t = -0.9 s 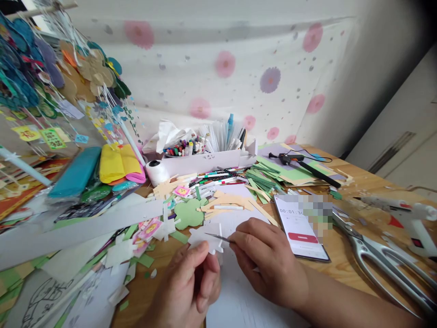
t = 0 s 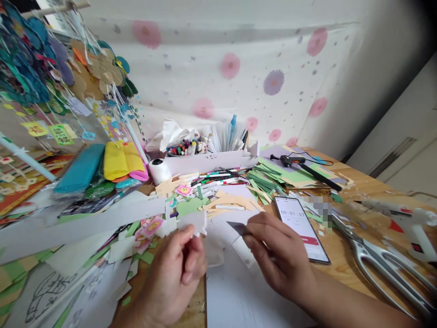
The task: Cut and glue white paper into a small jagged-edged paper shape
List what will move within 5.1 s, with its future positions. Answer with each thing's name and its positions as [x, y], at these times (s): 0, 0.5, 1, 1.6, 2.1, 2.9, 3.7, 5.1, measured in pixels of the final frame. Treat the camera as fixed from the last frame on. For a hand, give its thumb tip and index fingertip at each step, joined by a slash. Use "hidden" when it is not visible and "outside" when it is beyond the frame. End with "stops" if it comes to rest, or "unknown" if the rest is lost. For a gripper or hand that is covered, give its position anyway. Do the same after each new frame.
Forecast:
small jagged white paper shape: [193, 223] [211, 252] [215, 258] [216, 257] [217, 251] [208, 234] [210, 239] [207, 238]
flat metal blade: [241, 231] [229, 243] [227, 250] [227, 248] [227, 246] [238, 229] [228, 235] [233, 233]
left hand: [200, 229]/[201, 254] [210, 246]/[208, 282] [211, 250]/[206, 286] [213, 251]/[208, 285] [215, 248]/[209, 280] [211, 235]/[210, 263] [213, 239]/[219, 270] [210, 236]/[198, 271]
right hand: [247, 239]/[240, 242] [239, 250]/[234, 259] [239, 256]/[231, 262] [235, 255]/[230, 265] [236, 254]/[233, 263] [242, 236]/[242, 248] [242, 241]/[233, 245] [241, 241]/[237, 250]

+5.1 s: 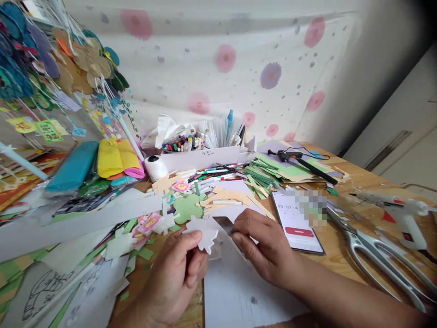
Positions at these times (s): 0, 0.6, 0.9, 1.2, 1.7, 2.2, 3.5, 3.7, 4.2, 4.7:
small jagged white paper shape: [203, 233] [208, 246] [207, 236] [204, 231] [207, 236] [192, 223] [207, 241] [205, 240] [211, 237] [208, 235]
flat metal blade: [229, 228] [223, 240] [232, 229] [228, 223] [224, 228] [231, 234] [227, 233] [236, 221] [225, 230] [224, 235]
left hand: [207, 231]/[195, 266] [211, 236]/[197, 265] [208, 233]/[194, 267] [210, 231]/[201, 262] [210, 235]/[204, 274] [202, 226]/[197, 260] [209, 237]/[195, 270] [206, 239]/[195, 260] [214, 234]/[217, 236] [214, 233]/[213, 245]
right hand: [237, 236]/[233, 245] [230, 245]/[228, 256] [239, 237]/[236, 248] [237, 231]/[232, 236] [237, 235]/[229, 237] [241, 237]/[231, 233] [240, 241]/[231, 245] [242, 232]/[237, 238] [237, 237]/[228, 238] [237, 240]/[227, 239]

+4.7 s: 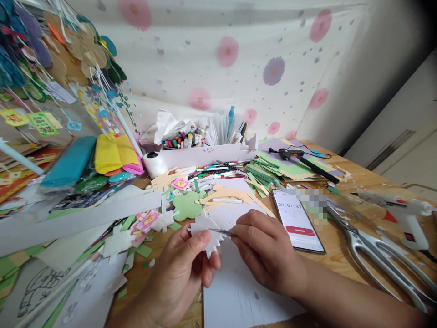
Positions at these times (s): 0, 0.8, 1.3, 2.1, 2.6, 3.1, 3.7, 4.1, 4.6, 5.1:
small jagged white paper shape: [208, 233] [210, 239] [210, 240] [211, 241] [211, 242] [209, 238] [214, 251] [215, 253] [213, 244] [213, 241]
flat metal blade: [225, 233] [223, 241] [221, 245] [224, 242] [221, 244] [234, 226] [223, 249] [220, 257] [224, 233] [220, 235]
left hand: [214, 231]/[213, 244] [219, 241]/[215, 251] [217, 241]/[209, 270] [216, 240]/[212, 252] [216, 242]/[207, 262] [218, 239]/[214, 250] [222, 256]/[219, 266] [223, 263]/[223, 255] [219, 245]/[215, 261] [217, 241]/[217, 240]
right hand: [238, 239]/[228, 238] [239, 245]/[229, 244] [241, 247]/[229, 241] [241, 246]/[229, 245] [238, 244]/[228, 242] [243, 238]/[237, 246] [234, 256]/[237, 270] [231, 262]/[236, 277] [235, 241]/[231, 247] [238, 242]/[227, 241]

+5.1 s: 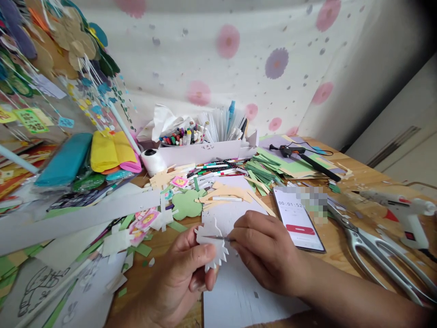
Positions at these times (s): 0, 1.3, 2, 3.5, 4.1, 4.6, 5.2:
small jagged white paper shape: [212, 244] [211, 240] [211, 237] [210, 255] [210, 240] [210, 242] [193, 232]
flat metal blade: [220, 239] [218, 239] [219, 237] [215, 247] [224, 230] [219, 236] [236, 223]
left hand: [216, 245]/[217, 243] [218, 245]/[205, 262] [219, 240]/[207, 273] [213, 251]/[202, 261] [213, 235]/[203, 262] [215, 238]/[207, 269] [200, 232]/[193, 272]
right hand: [238, 246]/[227, 245] [235, 243]/[225, 241] [234, 242]/[223, 240] [227, 256]/[228, 267] [234, 239]/[227, 240] [236, 243]/[225, 242] [243, 229]/[235, 229]

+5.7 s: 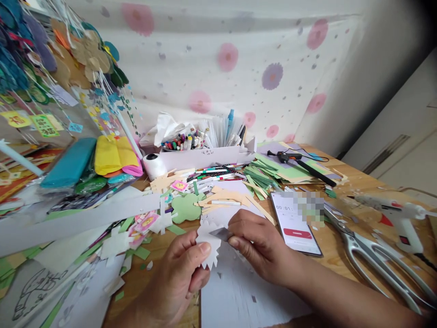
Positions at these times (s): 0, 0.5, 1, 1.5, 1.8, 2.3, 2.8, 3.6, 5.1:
small jagged white paper shape: [209, 245] [212, 253] [207, 241] [209, 236] [208, 234] [208, 236] [214, 232] [221, 227] [211, 235]
flat metal blade: [225, 235] [219, 245] [222, 236] [224, 227] [226, 228] [236, 230] [235, 221] [241, 224] [244, 245]
left hand: [213, 243]/[207, 260] [215, 248]/[215, 260] [212, 240]/[206, 261] [211, 237]/[206, 262] [212, 237]/[208, 261] [209, 234]/[206, 258] [219, 238]/[215, 259] [214, 229]/[221, 237] [211, 234]/[203, 248]
right hand: [232, 241]/[227, 246] [228, 251]/[224, 259] [232, 243]/[225, 247] [230, 236]/[226, 245] [230, 235]/[228, 246] [238, 230]/[236, 242] [237, 220]/[233, 226] [239, 213]/[239, 226] [233, 225]/[225, 231]

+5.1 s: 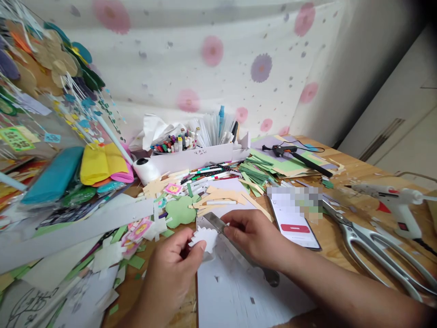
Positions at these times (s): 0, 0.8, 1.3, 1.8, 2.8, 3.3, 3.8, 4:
small jagged white paper shape: [204, 240] [201, 238] [197, 233] hidden [197, 226] stops
flat metal blade: [239, 247] [233, 244] [241, 217] hidden hidden hidden hidden hidden
folded white tissue: [234, 256] [234, 256] [234, 256] [234, 256] [266, 247] [242, 326] hidden outside
left hand: [204, 239]/[196, 255] [198, 241]/[192, 260] [193, 237]/[192, 252] unknown
right hand: [226, 228]/[219, 235] [225, 225]/[218, 231] [236, 200]/[229, 202] [324, 182]/[324, 176] [287, 246]/[276, 242] [265, 297]/[251, 287] outside outside

